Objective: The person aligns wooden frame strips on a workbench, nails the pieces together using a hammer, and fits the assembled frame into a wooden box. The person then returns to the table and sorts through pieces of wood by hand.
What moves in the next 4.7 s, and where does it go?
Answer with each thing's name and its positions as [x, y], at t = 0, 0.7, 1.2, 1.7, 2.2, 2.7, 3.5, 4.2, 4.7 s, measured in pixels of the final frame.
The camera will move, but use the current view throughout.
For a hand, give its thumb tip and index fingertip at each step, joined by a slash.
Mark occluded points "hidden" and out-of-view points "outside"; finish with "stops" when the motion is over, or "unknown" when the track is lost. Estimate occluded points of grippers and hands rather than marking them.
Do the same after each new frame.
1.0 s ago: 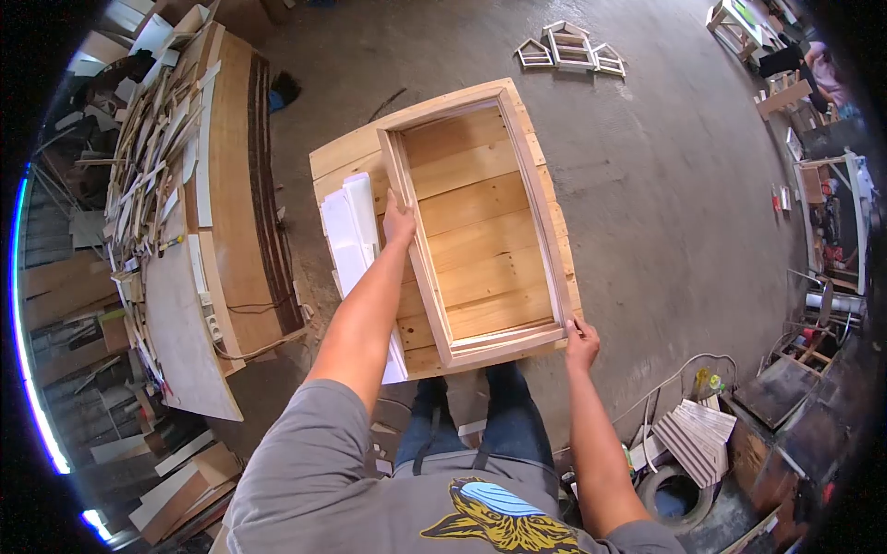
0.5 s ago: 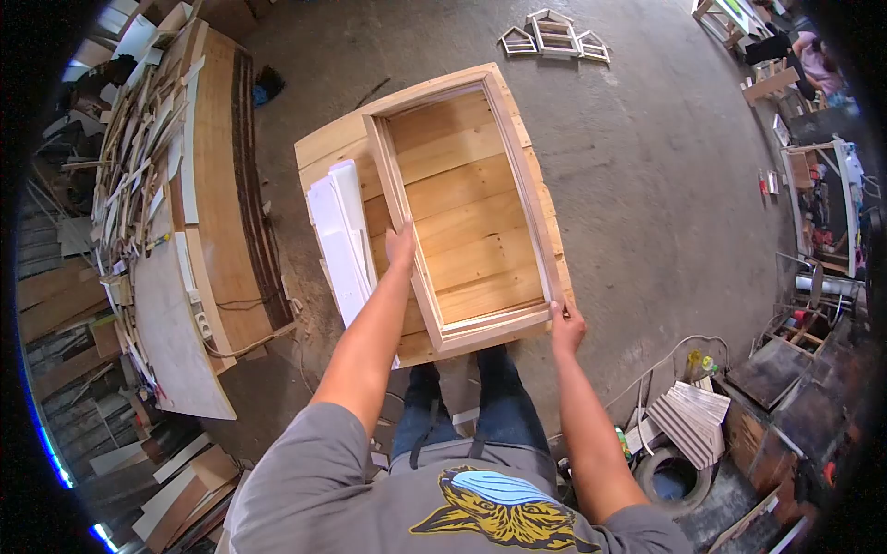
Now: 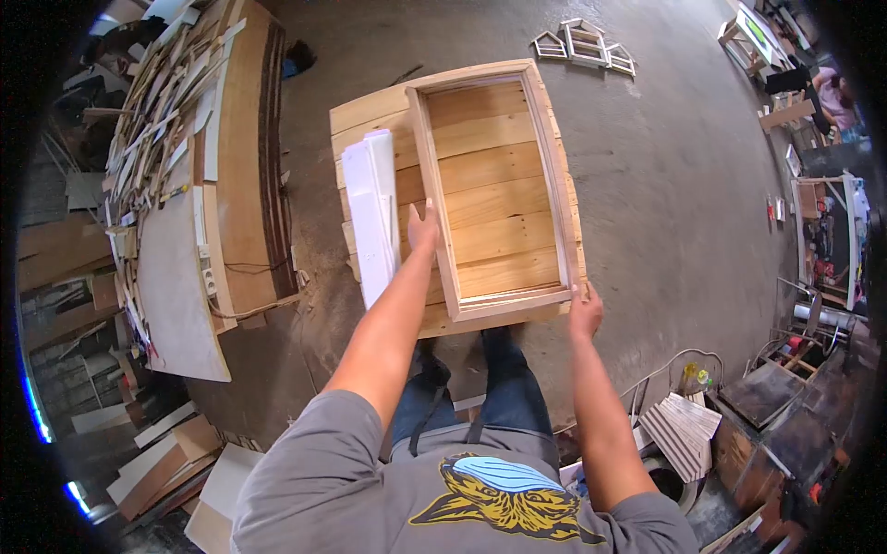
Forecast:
rectangular wooden frame: [492, 190] [441, 191] stops
left hand: [432, 203]/[408, 205] [301, 364]/[314, 358] [211, 419]/[220, 413] [181, 407]/[188, 404] [161, 403]/[167, 399] [143, 386]/[147, 385] [124, 338]/[125, 338] [128, 336]/[131, 335] [132, 338]/[133, 336]
right hand: [576, 288]/[586, 285] [311, 361]/[312, 350] [208, 414]/[204, 408] [174, 403]/[174, 398] [154, 394]/[154, 389] [142, 388]/[143, 382] [129, 345]/[130, 338] [119, 327]/[119, 317] [123, 307]/[117, 292]

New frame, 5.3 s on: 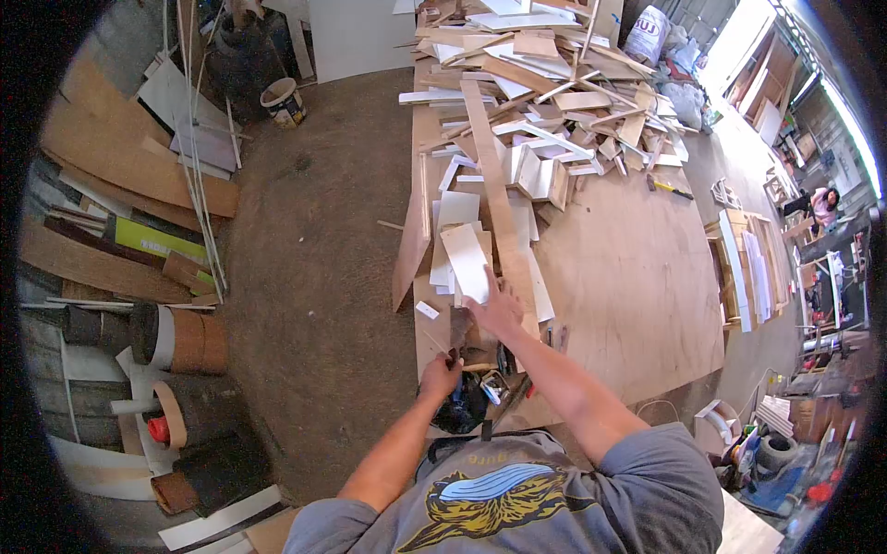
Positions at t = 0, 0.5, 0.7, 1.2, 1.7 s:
long plywood strip: [495, 187] [509, 193] [521, 200] [567, 232] [657, 263]
left hand: [462, 362]/[449, 360] [465, 360]/[451, 359] [466, 354]/[452, 351] [510, 340]/[499, 340] [616, 323]/[612, 325]
right hand: [468, 304]/[491, 268] [507, 325]/[529, 293] [524, 320]/[533, 292] [577, 299]/[578, 308] [640, 336]/[633, 349]

